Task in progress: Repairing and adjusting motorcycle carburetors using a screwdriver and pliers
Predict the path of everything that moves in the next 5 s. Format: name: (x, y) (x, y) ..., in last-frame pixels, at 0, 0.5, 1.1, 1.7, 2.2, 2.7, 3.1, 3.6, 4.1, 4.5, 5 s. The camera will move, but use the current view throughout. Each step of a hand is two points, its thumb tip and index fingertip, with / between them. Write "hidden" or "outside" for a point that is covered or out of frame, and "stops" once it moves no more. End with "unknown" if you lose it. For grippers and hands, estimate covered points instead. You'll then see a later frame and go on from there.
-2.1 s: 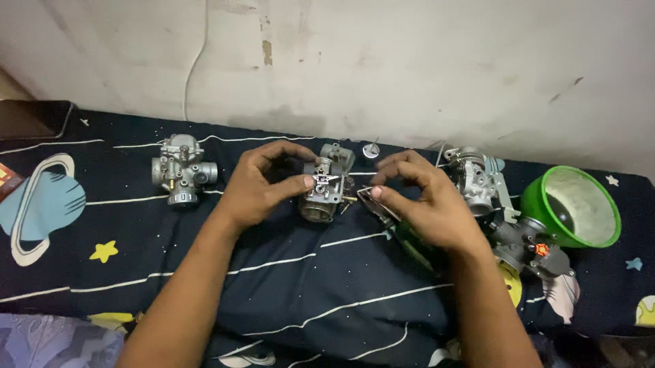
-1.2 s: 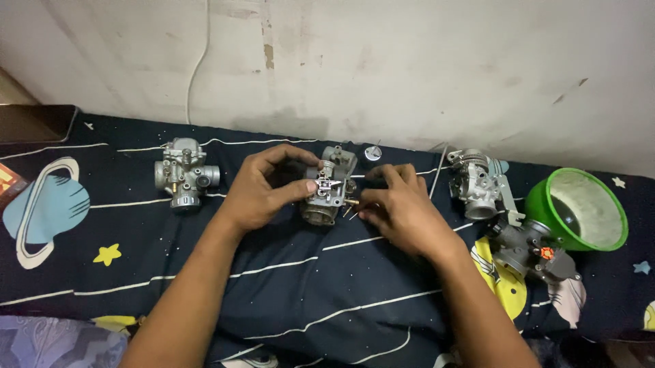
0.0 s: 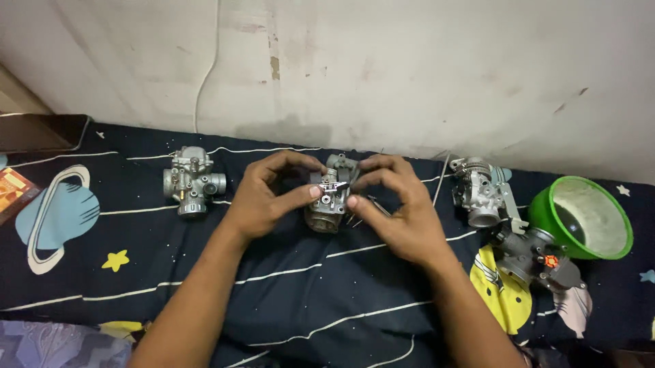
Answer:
black carburetor float with metal hinge: (331, 182) (332, 180) (337, 181) (339, 181) (337, 177) (335, 178) (336, 180) (340, 185) (342, 188) (353, 196) (395, 177)
left hand: (323, 193)/(319, 167) (327, 195)/(318, 169) (331, 197)/(320, 173) (333, 198)/(323, 172) (330, 193)/(319, 169) (327, 187)/(316, 166) (330, 189)/(317, 165) (336, 196)/(325, 173) (336, 197)/(328, 174) (344, 206)/(336, 179) (346, 209)/(332, 165)
right hand: (351, 201)/(356, 190) (339, 206)/(340, 193) (342, 199)/(342, 189) (342, 198)/(345, 191) (346, 195)/(348, 188) (382, 196)/(381, 192) (372, 226)/(370, 216) (371, 228)/(367, 217) (366, 218)/(367, 210) (365, 214)/(365, 171) (407, 189)/(406, 156)

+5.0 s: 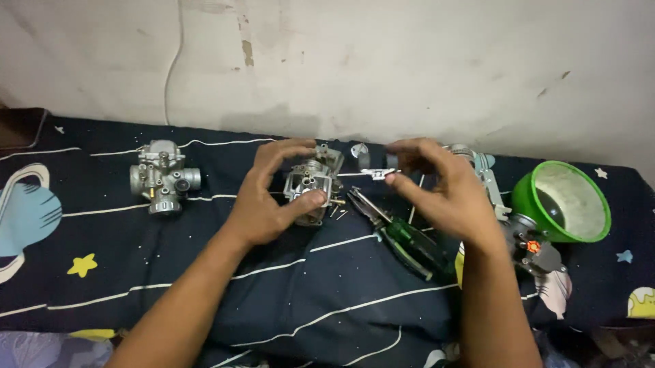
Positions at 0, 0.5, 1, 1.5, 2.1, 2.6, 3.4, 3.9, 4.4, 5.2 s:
open grey carburetor body: (308, 196) (308, 193) (318, 190) (342, 189) (338, 197) (334, 188) (315, 191) (313, 192) (306, 211) (310, 208)
left hand: (327, 202)/(311, 156) (326, 202)/(315, 157) (351, 215)/(337, 166) (369, 204)/(367, 182) (364, 207)/(364, 188) (356, 214)/(359, 173) (331, 232)/(323, 159) (327, 224)/(321, 169) (318, 214)/(320, 159) (323, 193)/(330, 167)
right hand: (390, 180)/(388, 145) (394, 176)/(395, 159) (396, 180)/(396, 162) (400, 177)/(399, 161) (402, 176)/(404, 159) (367, 196)/(365, 171) (349, 201)/(347, 177) (356, 189)/(346, 176) (347, 202)/(336, 193) (348, 208)/(342, 202)

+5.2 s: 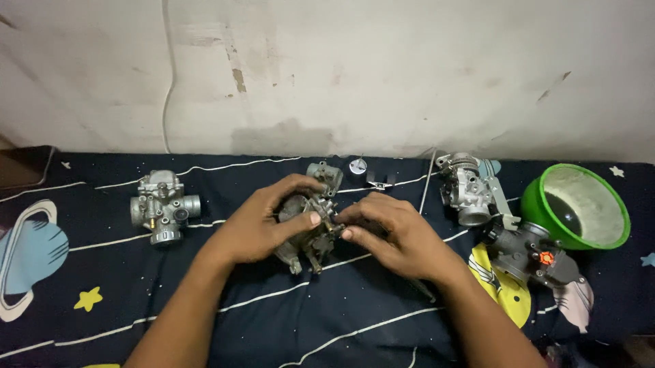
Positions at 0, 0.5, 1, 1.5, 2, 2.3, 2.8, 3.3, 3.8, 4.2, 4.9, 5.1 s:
open grey carburetor body: (306, 233) (315, 229) (319, 232) (315, 205) (299, 223) (299, 223) (324, 230) (315, 229) (291, 219) (290, 225) stops
green and black screwdriver: hidden hidden hidden hidden (414, 255) (423, 250) (418, 236) (406, 236) (387, 217) (381, 221) stops
left hand: (318, 217)/(325, 190) (336, 286)/(329, 200) (324, 258)/(330, 201) (351, 250)/(355, 217) (385, 267)/(393, 246) (394, 263)/(402, 241) (342, 274)/(336, 198) (314, 260)/(331, 199) (297, 244)/(304, 184) (301, 243)/(306, 184) (304, 241)/(307, 186) (303, 235)/(305, 183)
right hand: (343, 232)/(337, 226) (341, 231)/(337, 222) (336, 241)/(337, 237) (383, 230)/(379, 223) (411, 278)/(425, 251) (420, 268)/(426, 240) (426, 244)/(413, 221) (417, 239)/(414, 223) (397, 219)/(397, 202) (396, 224)/(396, 207) (401, 208)/(396, 214) (406, 200)/(397, 212)

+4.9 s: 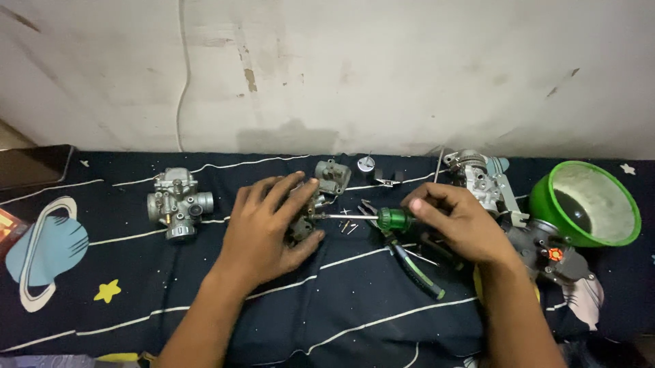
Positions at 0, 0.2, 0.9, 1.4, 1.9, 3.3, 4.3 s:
right hand: (410, 204)/(405, 210) (416, 196)/(405, 209) (404, 205)/(398, 213) (402, 215)/(398, 200) (398, 231)/(402, 206) (406, 224)/(408, 202) (406, 206)/(400, 208)

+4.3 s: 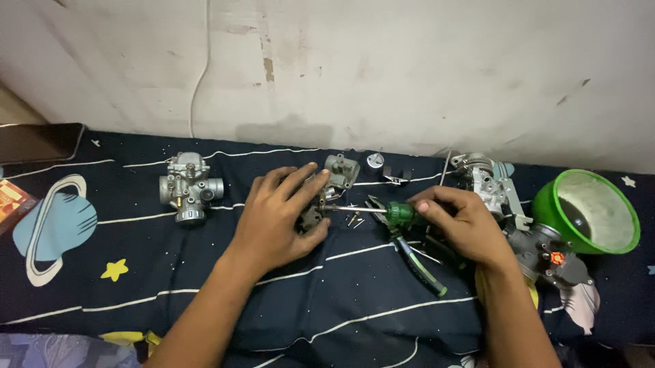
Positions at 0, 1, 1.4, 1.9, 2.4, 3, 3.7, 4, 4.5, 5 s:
right hand: (416, 204)/(409, 205) (425, 204)/(409, 193) (423, 199)/(410, 204) (417, 216)/(417, 193) (410, 229)/(414, 199) (417, 203)/(406, 206) (408, 229)/(411, 196) (406, 220)/(406, 197) (418, 201)/(410, 205) (414, 220)/(416, 198)

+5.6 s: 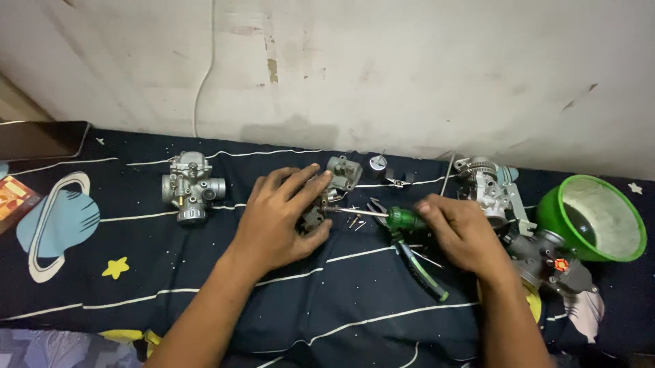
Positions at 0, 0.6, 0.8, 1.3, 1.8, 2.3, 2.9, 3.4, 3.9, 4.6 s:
right hand: (425, 206)/(422, 223) (412, 228)/(414, 202) (410, 232)/(414, 203) (422, 207)/(411, 199) (415, 219)/(415, 205) (406, 233)/(412, 194) (414, 215)/(413, 205) (404, 233)/(411, 198) (417, 206)/(411, 210) (412, 227)/(415, 201)

